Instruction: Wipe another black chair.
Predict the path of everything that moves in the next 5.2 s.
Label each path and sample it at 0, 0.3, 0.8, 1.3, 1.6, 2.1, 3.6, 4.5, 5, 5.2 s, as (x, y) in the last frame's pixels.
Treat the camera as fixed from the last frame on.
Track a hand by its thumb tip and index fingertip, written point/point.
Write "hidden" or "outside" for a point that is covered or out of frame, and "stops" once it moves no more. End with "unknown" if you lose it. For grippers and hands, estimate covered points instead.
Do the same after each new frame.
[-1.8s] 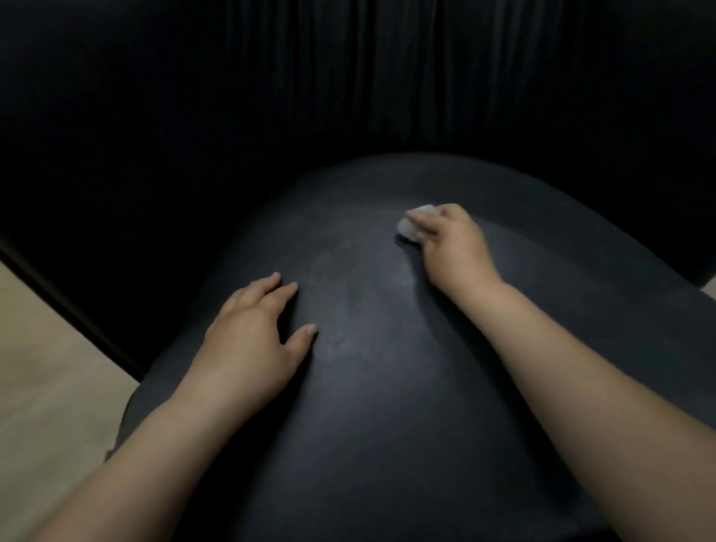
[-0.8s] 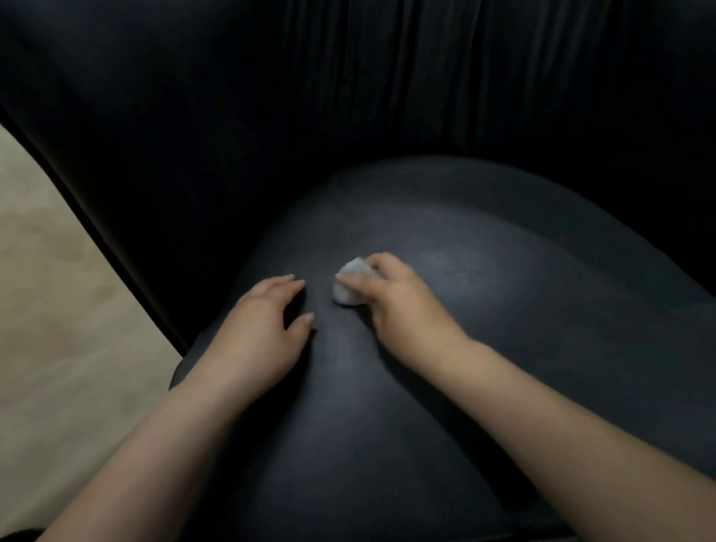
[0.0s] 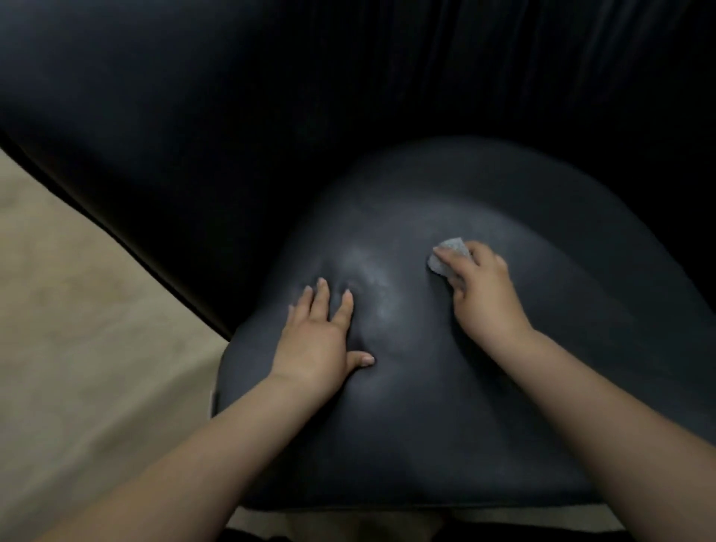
gray rag: (449, 257) (459, 254) (389, 58) outside outside outside outside outside outside outside
left hand: (374, 351)/(348, 282) (353, 346)/(348, 284) (109, 98)/(128, 7) outside outside outside outside outside outside outside
right hand: (461, 282)/(439, 254) (476, 276)/(449, 241) (378, 55)/outside outside outside outside outside outside outside outside

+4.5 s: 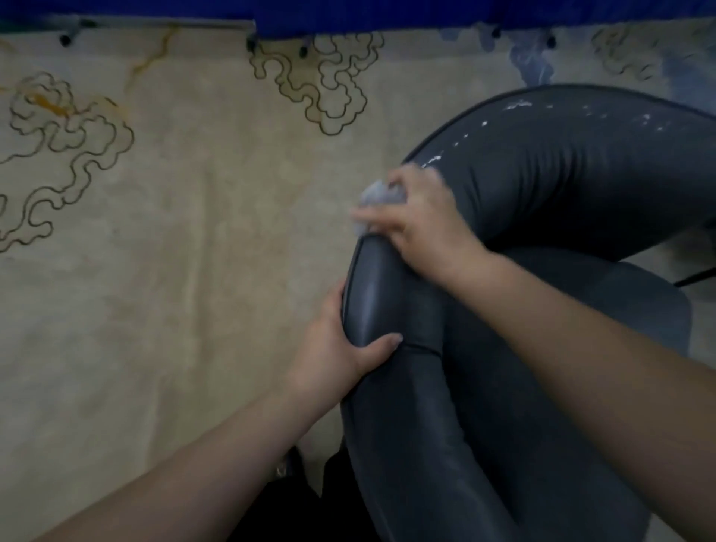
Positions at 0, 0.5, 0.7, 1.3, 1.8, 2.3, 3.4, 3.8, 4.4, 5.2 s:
gray rag: (381, 202) (443, 150) (485, 117) (481, 110) (551, 86) (622, 96) outside outside (715, 185) (573, 218)
left hand: (400, 338)/(360, 275) (436, 226)/(398, 180) (430, 222)/(392, 186) (463, 161)/(454, 133) (515, 124)/(518, 99) (582, 124)/(586, 98) (644, 145)/(658, 108) (644, 148)/(661, 111) (640, 148)/(658, 109) (640, 143)/(643, 116)
right hand: (370, 221)/(354, 208) (434, 163)/(422, 144) (474, 118)/(468, 103) (467, 113)/(461, 98) (536, 86)/(532, 75) (606, 103)/(610, 83) outside outside outside (603, 208)/(604, 215)

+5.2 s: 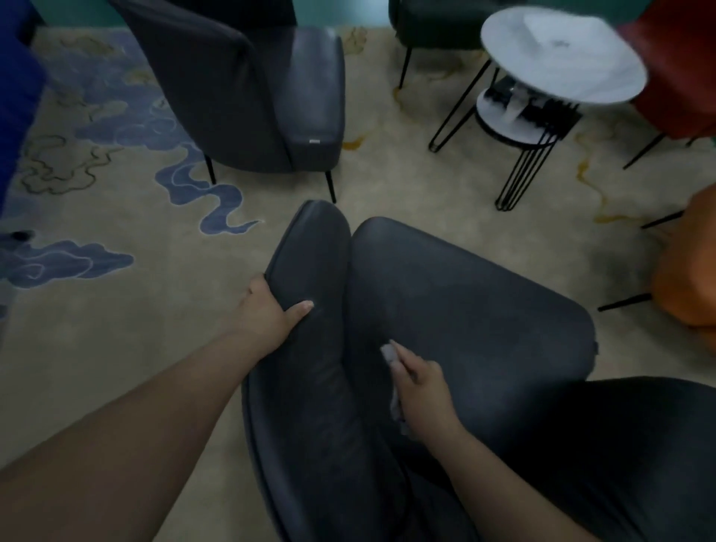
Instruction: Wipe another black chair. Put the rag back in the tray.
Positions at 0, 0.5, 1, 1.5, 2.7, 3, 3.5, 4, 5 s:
gray rag: (395, 382) (422, 383) (274, 264) (272, 142) (427, 8) outside outside outside outside
left hand: (309, 301)/(266, 281) (241, 349)/(227, 313) (81, 224)/(90, 175) (143, 111)/(151, 86) outside outside outside outside outside
right hand: (389, 356)/(383, 344) (420, 340)/(418, 324) (270, 217)/(293, 212) (277, 100)/(288, 104) outside outside outside outside outside

